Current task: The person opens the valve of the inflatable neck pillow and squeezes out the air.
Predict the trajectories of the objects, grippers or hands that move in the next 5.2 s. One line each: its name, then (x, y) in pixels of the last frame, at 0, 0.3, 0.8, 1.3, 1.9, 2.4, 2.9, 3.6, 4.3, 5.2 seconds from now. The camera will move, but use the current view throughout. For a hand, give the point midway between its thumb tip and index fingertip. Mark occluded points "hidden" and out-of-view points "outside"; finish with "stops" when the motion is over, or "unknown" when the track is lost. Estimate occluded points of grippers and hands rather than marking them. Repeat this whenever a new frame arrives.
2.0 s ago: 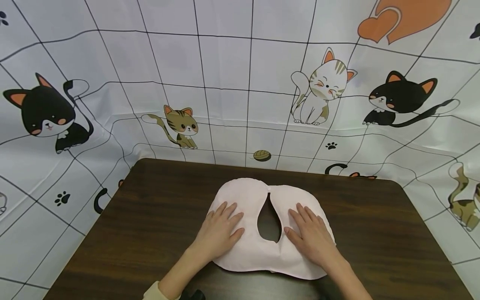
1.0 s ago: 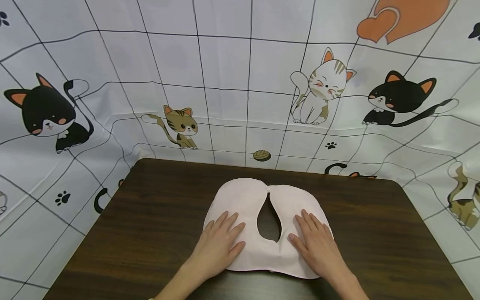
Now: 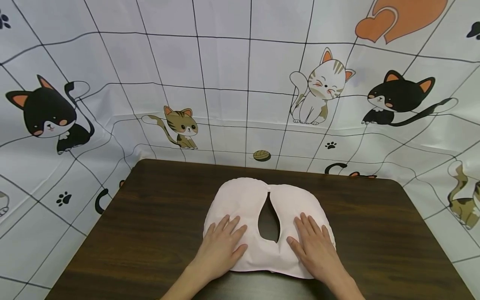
left hand: (243, 235) (244, 235) (243, 239) (238, 241) (237, 243) (238, 244) (245, 249) (256, 261) (255, 263) (257, 189)

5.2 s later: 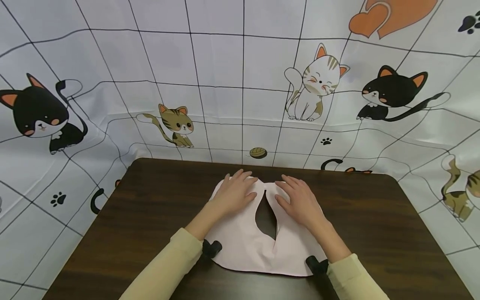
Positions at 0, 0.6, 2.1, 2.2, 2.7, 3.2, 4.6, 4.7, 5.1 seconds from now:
left hand: (254, 186) (256, 191) (247, 201) (247, 203) (246, 206) (245, 207) (244, 221) stops
right hand: (273, 189) (270, 193) (278, 201) (278, 202) (277, 205) (277, 206) unknown

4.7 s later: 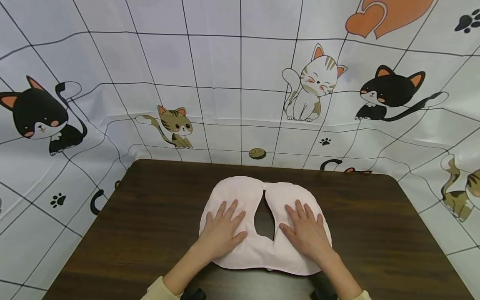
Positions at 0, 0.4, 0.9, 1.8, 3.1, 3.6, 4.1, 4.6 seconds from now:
left hand: (243, 221) (240, 220) (239, 224) (237, 229) (242, 240) (241, 243) (241, 245) (256, 258)

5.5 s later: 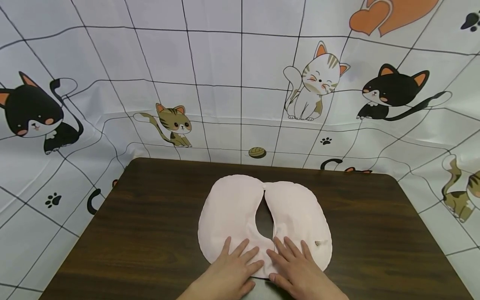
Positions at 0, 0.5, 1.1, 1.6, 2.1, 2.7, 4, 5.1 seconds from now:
left hand: (256, 272) (258, 267) (252, 203) (255, 195) (256, 196) (254, 196) (245, 198) (244, 209)
right hand: (265, 262) (262, 251) (271, 193) (268, 191) (265, 194) (266, 196) (277, 201) (281, 210)

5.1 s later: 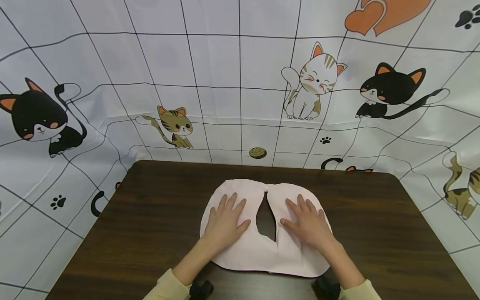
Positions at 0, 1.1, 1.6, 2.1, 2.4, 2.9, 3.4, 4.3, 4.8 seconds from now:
left hand: (245, 209) (244, 216) (246, 229) (246, 231) (245, 228) (242, 234) (240, 242) (246, 244) (261, 261)

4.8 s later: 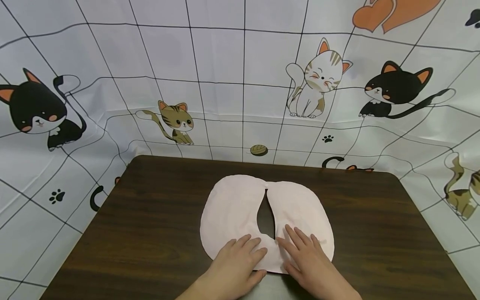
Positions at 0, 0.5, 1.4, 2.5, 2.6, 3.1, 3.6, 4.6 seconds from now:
left hand: (262, 259) (263, 264) (259, 270) (250, 194) (251, 191) (255, 190) (254, 194) (253, 195)
right hand: (277, 250) (269, 263) (263, 272) (277, 197) (276, 196) (270, 195) stops

